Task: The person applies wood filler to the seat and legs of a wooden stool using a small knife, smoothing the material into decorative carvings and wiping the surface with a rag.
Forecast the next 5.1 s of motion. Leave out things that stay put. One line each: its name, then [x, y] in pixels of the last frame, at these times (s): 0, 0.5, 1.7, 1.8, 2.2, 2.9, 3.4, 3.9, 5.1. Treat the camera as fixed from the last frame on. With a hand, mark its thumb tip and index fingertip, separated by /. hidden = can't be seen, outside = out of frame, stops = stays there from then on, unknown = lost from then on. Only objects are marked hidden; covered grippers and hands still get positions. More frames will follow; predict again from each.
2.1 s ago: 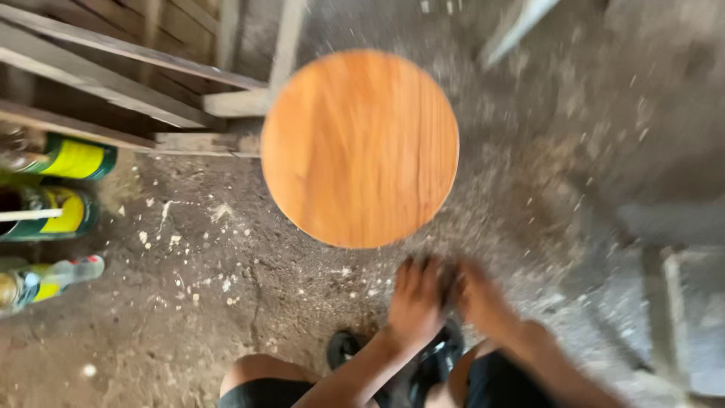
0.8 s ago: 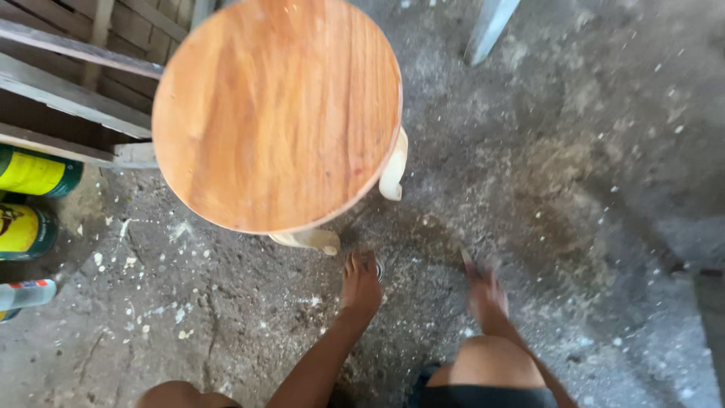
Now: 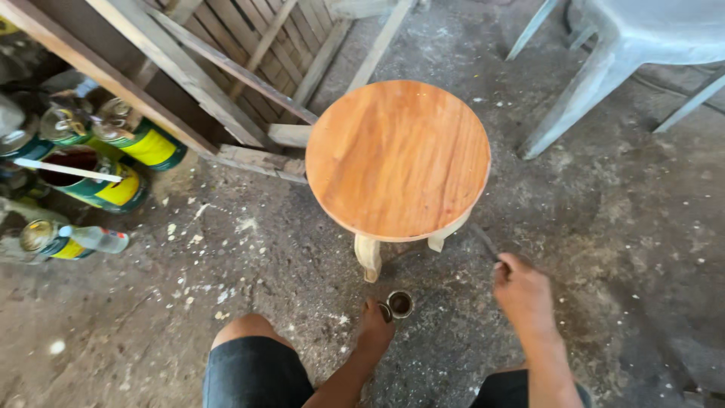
round wooden stool: [398, 161] [398, 161] [398, 161] [398, 161] [398, 161] [398, 161] [398, 161] [398, 161] [412, 156]
small knife: [487, 244] [445, 289] [420, 290] [421, 291] [449, 304] [435, 306] [459, 319] [472, 313] [484, 182]
small can of wood filler: [400, 304] [400, 307] [398, 293] [397, 295] [399, 297] [402, 303] [408, 307] [418, 305] [402, 304]
small round metal lid: [384, 312] [356, 323] stops
left hand: [394, 323]/[371, 296] [404, 330]/[384, 298] [402, 314]/[386, 268] [402, 314]/[385, 267] [403, 317]/[387, 271] [405, 324]/[399, 276] [413, 327]/[404, 279] [418, 329]/[410, 287] [344, 112]/[323, 130]
right hand: [500, 267]/[501, 259] [460, 298]/[454, 294] [434, 313]/[430, 285] [433, 311]/[430, 286] [454, 321]/[437, 289] [439, 315]/[442, 302] [463, 324]/[460, 316] [479, 317]/[479, 306] [488, 191]/[490, 186]

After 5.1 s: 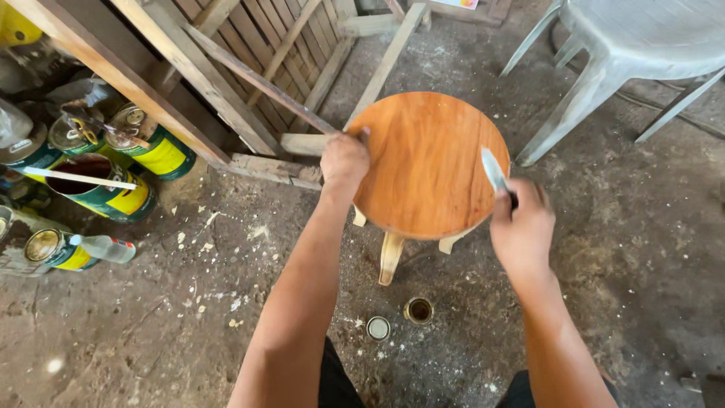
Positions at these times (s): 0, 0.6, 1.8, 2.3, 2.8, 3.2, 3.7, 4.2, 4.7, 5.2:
round wooden stool: [426, 165] [427, 166] [411, 195] [411, 195] [411, 195] [411, 195] [417, 168] stops
small knife: [501, 184] [445, 174] [448, 209] [448, 209] [448, 209] [447, 189] [459, 241] [437, 239] [445, 242] [433, 238]
left hand: [366, 125]/[343, 142] [363, 153]/[337, 157] unknown
right hand: [504, 192]/[506, 187] [450, 183]/[448, 166] outside/[424, 396] outside/[427, 391] [458, 341]/[476, 312] [457, 209]/[480, 185] [482, 266]/[483, 244] [467, 265]/[451, 240] [470, 257]/[457, 236] [454, 259]/[431, 238]

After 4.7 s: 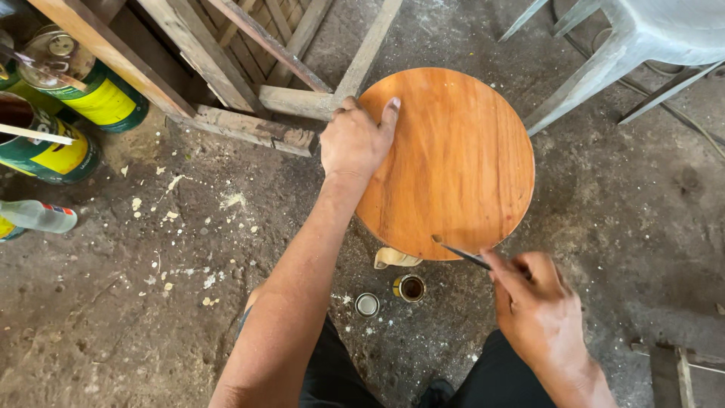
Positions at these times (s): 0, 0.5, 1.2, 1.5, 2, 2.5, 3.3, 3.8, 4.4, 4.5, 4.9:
round wooden stool: [439, 164] [438, 163] [437, 166] [439, 165] [440, 163] [431, 157] [442, 170] [474, 202] stops
small knife: [476, 261] [465, 257] [450, 250] [463, 246] [449, 257] [438, 288] [544, 307] [565, 299] [569, 275] [559, 274] [579, 272]
left hand: [394, 101]/[348, 110] [395, 103]/[347, 112] [395, 104]/[348, 111] [397, 104]/[347, 110] [395, 103]/[348, 111] [390, 100]/[341, 105] [392, 91]/[360, 108] [449, 117]/[406, 116] stops
right hand: [499, 276]/[489, 252] [482, 279]/[461, 255] [476, 273]/[456, 253] [480, 268]/[465, 247] [474, 268]/[455, 249] [452, 299]/[442, 288] [553, 315]/[555, 298] [572, 317]/[573, 302] [576, 299]/[576, 279] [568, 301]/[569, 281] [585, 299]/[586, 278]

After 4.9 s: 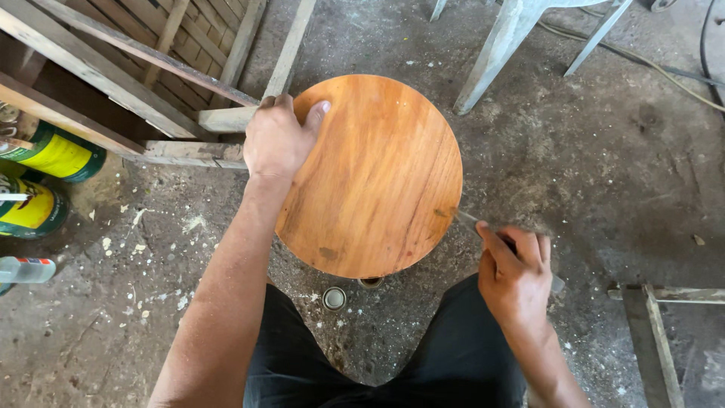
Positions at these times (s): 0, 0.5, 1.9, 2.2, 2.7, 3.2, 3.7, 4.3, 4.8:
round wooden stool: [367, 176] [366, 174] [370, 177] [371, 184] [372, 191] stops
small knife: [472, 221] [460, 224] [465, 240] [476, 220] [460, 174] stops
left hand: [326, 107]/[290, 116] [325, 106]/[291, 116] [327, 111]/[291, 116] [324, 114]/[292, 107] [327, 121]/[292, 108] stops
right hand: [490, 245]/[481, 226] [479, 245]/[469, 228] [478, 251]/[466, 235] [492, 239]/[485, 222] [475, 197]/[466, 173] [480, 197]/[468, 175] [478, 198]/[467, 175] [478, 194]/[469, 172] [480, 191]/[469, 172]

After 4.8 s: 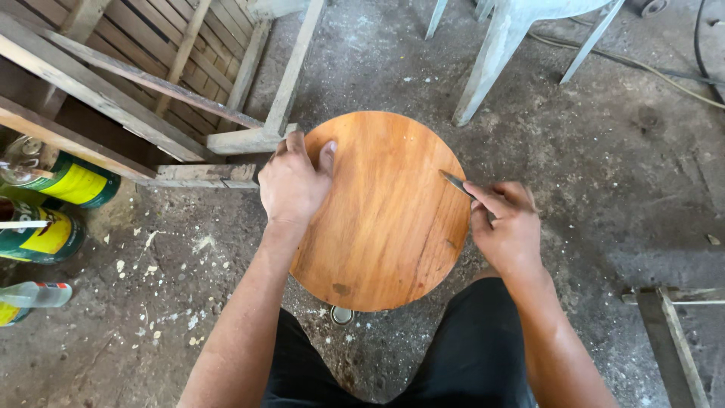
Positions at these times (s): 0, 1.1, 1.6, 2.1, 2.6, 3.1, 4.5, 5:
round wooden stool: [376, 211] [371, 213] [367, 212] [367, 212] [371, 195] [363, 192] [372, 210] [374, 208]
small knife: [460, 185] [428, 151] [428, 152] [437, 150] hidden hidden [439, 138] [435, 142]
left hand: [330, 144]/[299, 139] [327, 145]/[294, 145] [326, 146]/[297, 147] [326, 145]/[296, 149] [321, 133]/[297, 140] stops
right hand: [482, 204]/[469, 185] [455, 172]/[438, 151] [458, 176]/[441, 156] [458, 169]/[442, 147] [524, 243]/[522, 242] [356, 273]/[360, 259] [460, 159]/[447, 141] [460, 169]/[444, 151]

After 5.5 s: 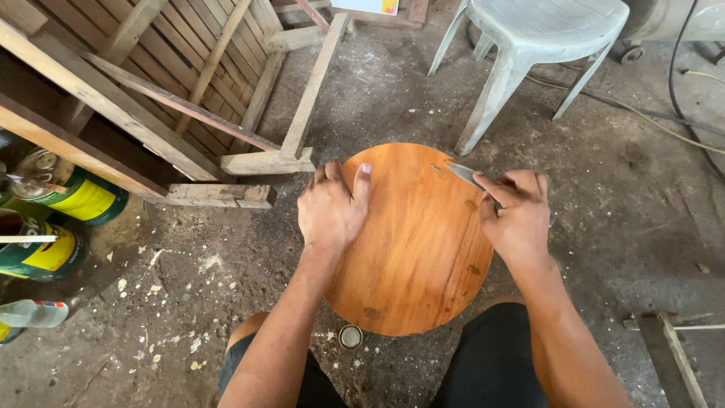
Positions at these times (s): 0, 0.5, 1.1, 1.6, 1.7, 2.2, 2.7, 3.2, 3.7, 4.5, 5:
round wooden stool: [406, 238] [404, 238] [405, 240] [405, 241] [405, 241] [406, 237] [406, 242] [405, 239] [403, 237] [404, 230] [399, 203]
small knife: [469, 177] [454, 189] [403, 170] [409, 169] [402, 169] [415, 162] [392, 189] [357, 214] [361, 214] [380, 263] [464, 223]
left hand: [364, 168]/[338, 173] [357, 164]/[341, 170] [336, 167]/[322, 153] [337, 166]/[323, 152] [338, 164]/[323, 151] [329, 164]/[322, 151] [302, 159]/[320, 149] [280, 159]/[317, 150] [280, 156]/[316, 149] [288, 147]/[316, 144] [304, 123]/[317, 142]
right hand: [487, 197]/[475, 177] [483, 203]/[470, 187] [428, 189]/[413, 170] [429, 196]/[413, 178] [430, 190]/[416, 171] [433, 188]/[418, 170] [409, 203]/[391, 188] [385, 232]/[365, 214] [388, 235]/[368, 219] [394, 279]/[367, 261] [477, 235]/[460, 221]

